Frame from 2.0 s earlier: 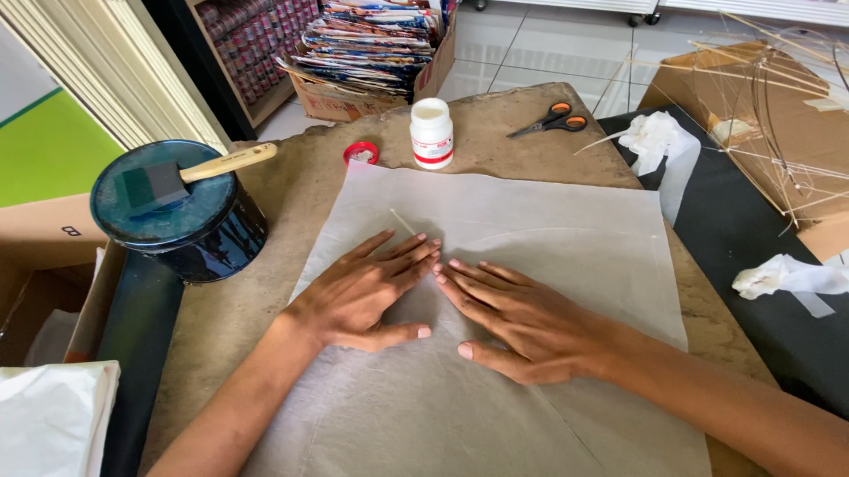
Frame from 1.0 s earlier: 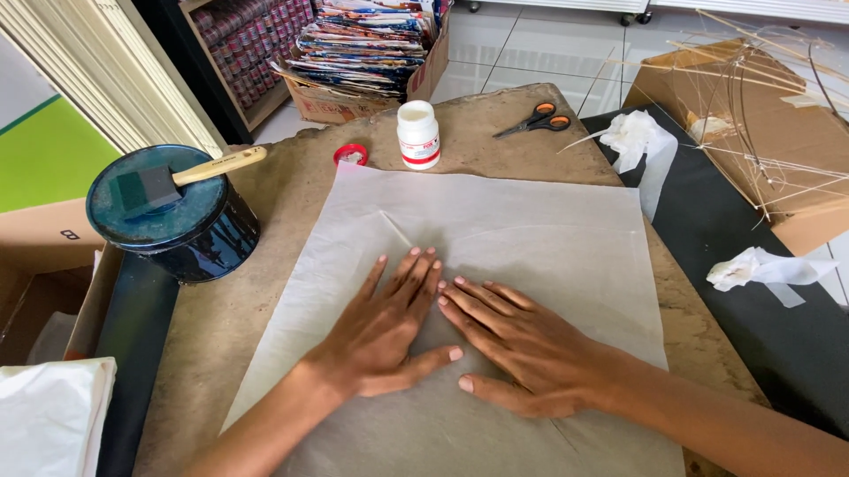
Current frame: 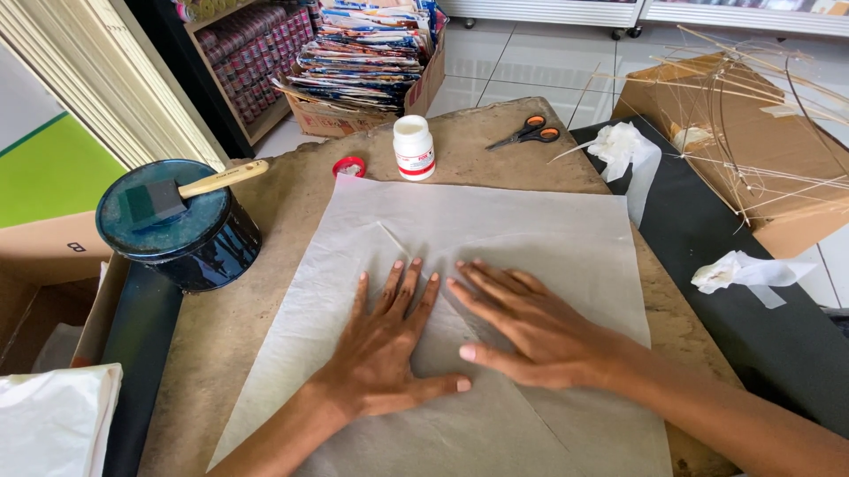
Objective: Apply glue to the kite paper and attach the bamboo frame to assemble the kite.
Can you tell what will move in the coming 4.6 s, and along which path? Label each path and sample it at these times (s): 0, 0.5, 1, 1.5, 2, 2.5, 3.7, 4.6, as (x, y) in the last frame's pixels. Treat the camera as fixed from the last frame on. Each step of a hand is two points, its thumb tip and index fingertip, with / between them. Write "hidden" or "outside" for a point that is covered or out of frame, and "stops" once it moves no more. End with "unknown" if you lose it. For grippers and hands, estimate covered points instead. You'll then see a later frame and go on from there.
white translucent kite paper with bamboo frame: (462, 325) (461, 321) (462, 323) (464, 315) (467, 303) (474, 296) stops
left hand: (469, 383)/(438, 274) (472, 429)/(446, 285) (480, 429)/(458, 288) (500, 370)/(486, 282) (524, 396)/(501, 298) (513, 405)/(555, 277) (550, 392)/(541, 278) (582, 379)/(579, 272)
right hand: (463, 349)/(447, 277) (491, 306)/(485, 238) (490, 308)/(486, 238) (502, 296)/(494, 239) (545, 286)/(533, 226) (547, 284)/(536, 219) (594, 241)/(576, 201) (616, 249)/(581, 197)

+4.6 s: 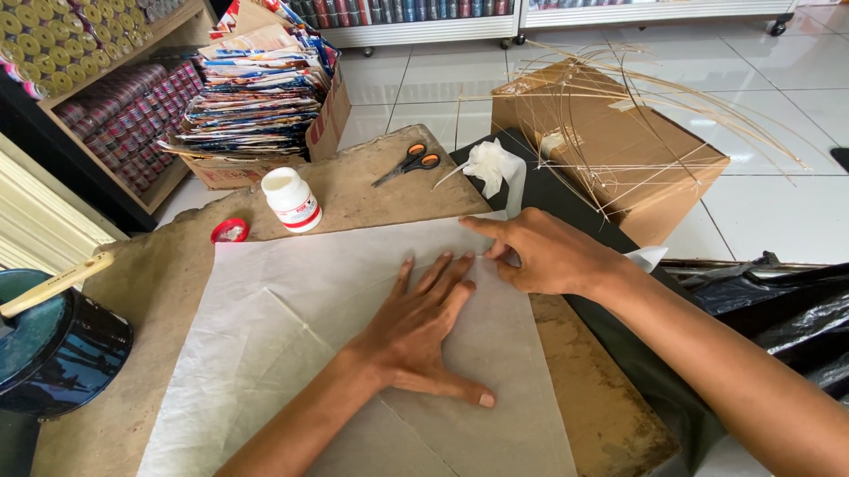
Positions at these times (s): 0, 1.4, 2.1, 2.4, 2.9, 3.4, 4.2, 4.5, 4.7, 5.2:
white translucent kite paper with bamboo frame: (367, 344) (368, 365) (352, 376) (354, 377) (335, 381) stops
left hand: (487, 410)/(472, 296) (427, 405)/(417, 313) (411, 418)/(400, 309) (415, 426)/(402, 314) (396, 417)/(373, 308) (409, 431)/(394, 319) (402, 413)/(385, 319) (401, 413)/(385, 316) (401, 416)/(386, 320) (409, 427)/(386, 312)
right hand: (502, 265)/(461, 220) (480, 269)/(457, 241) (434, 342)/(411, 315) (429, 344)/(406, 306) (419, 339)/(396, 305) (406, 415)/(398, 352) (424, 476)/(404, 378) (405, 466)/(393, 379) outside/(399, 393) outside/(392, 386)

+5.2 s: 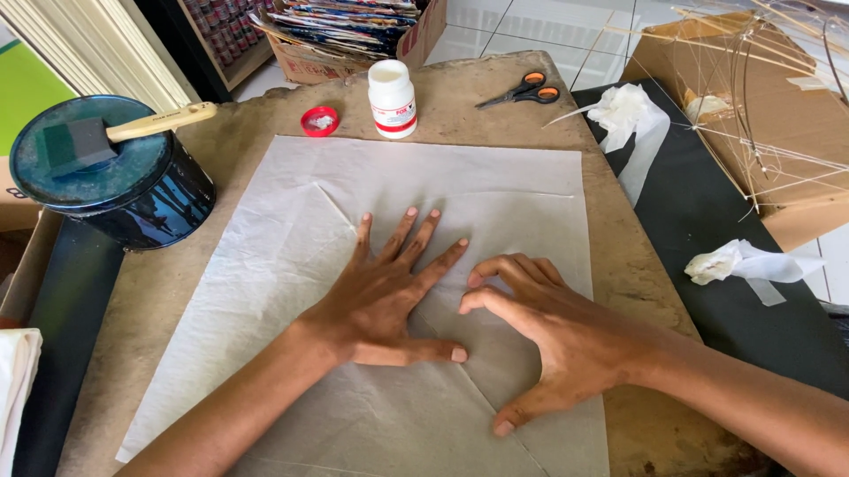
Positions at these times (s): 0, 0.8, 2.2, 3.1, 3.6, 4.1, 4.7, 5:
left hand: (465, 360)/(468, 242) (467, 361)/(468, 243) (483, 371)/(475, 252) (521, 416)/(491, 270) (527, 413)/(491, 271) (536, 432)/(507, 278) (525, 418)/(494, 269) (526, 419)/(494, 270)
right hand: (499, 439)/(463, 316) (494, 433)/(457, 321) (527, 441)/(507, 339) (540, 460)/(521, 348) outside/(533, 356) outside/(534, 357) outside/(537, 361) outside/(539, 362)

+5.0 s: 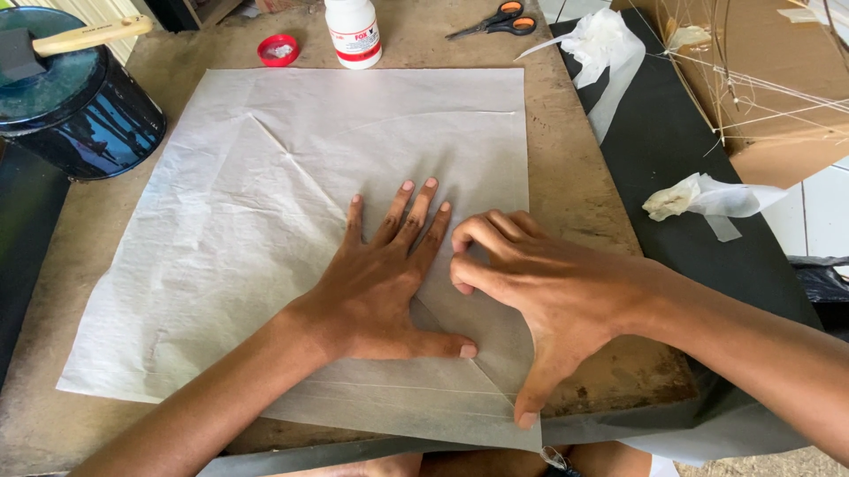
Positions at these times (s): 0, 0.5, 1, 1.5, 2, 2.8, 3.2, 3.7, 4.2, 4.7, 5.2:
white translucent kite paper with bamboo frame: (337, 225) (340, 220) (340, 218) (338, 223) (339, 233) (374, 236) (370, 236) (365, 231) (358, 229) stops
left hand: (475, 354)/(450, 206) (474, 355)/(450, 205) (476, 357)/(453, 205) (459, 332)/(438, 197) (389, 289)/(356, 183) (393, 296)/(370, 199) (367, 273)/(336, 184) (328, 290)/(289, 205) (327, 284)/(283, 201) (293, 306)/(262, 221) (267, 324)/(233, 236)
right hand: (526, 438)/(486, 295) (530, 443)/(485, 300) (529, 448)/(489, 301) (483, 400)/(487, 293) (426, 297)/(436, 258) (396, 247)/(386, 212) (345, 217)/(321, 183) (339, 221)/(309, 179) (291, 219)/(260, 180) (299, 227)/(258, 178) (297, 230)/(254, 180)

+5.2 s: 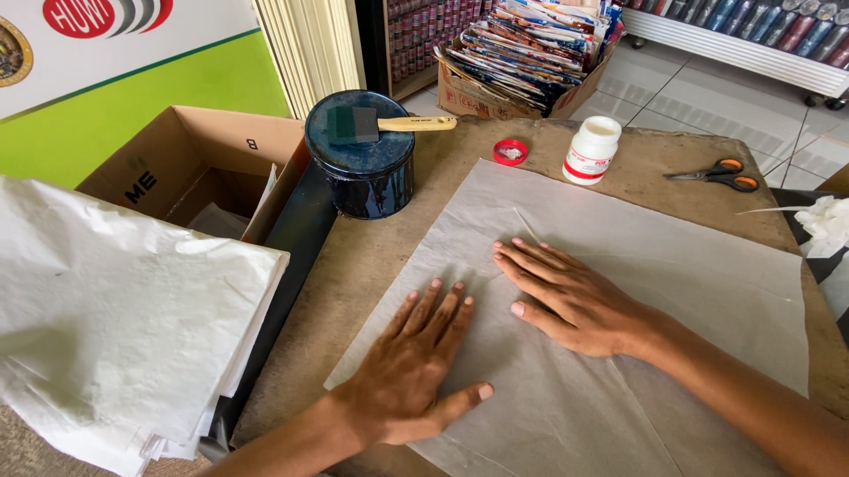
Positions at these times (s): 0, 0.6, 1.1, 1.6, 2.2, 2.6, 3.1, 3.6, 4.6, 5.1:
left hand: (490, 390)/(471, 299) (476, 361)/(471, 286) (480, 351)/(465, 275) (488, 368)/(472, 283) (502, 353)/(473, 281) (503, 349)/(489, 266) (536, 304)/(519, 253) (530, 265)/(522, 238) (560, 265)/(529, 217) (563, 268)/(529, 211)
right hand: (517, 308)/(494, 256) (516, 308)/(493, 255) (516, 308)/(493, 255) (518, 309)/(495, 255) (510, 309)/(491, 255) (512, 309)/(490, 256) (534, 291)/(517, 241) (572, 273)/(551, 241) (578, 307)/(567, 252) (594, 344)/(586, 276)

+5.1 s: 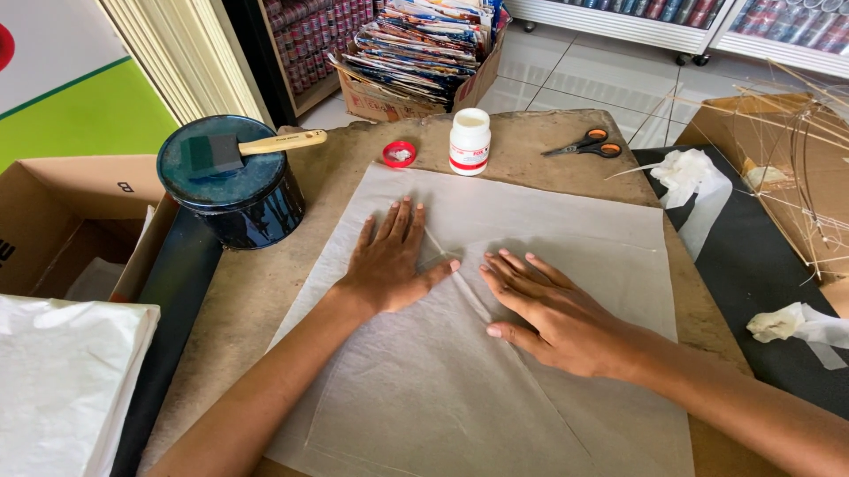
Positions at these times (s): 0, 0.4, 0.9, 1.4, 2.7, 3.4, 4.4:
left hand: (457, 262)/(421, 211) (458, 265)/(420, 212) (457, 261)/(423, 205) (457, 262)/(421, 205) (456, 278)/(457, 266) stops
right hand: (495, 330)/(478, 266) (495, 338)/(480, 274) (508, 374)/(492, 291) (524, 388)/(501, 295) (549, 286)/(545, 287) (572, 256)/(568, 275) (631, 227)/(628, 224)

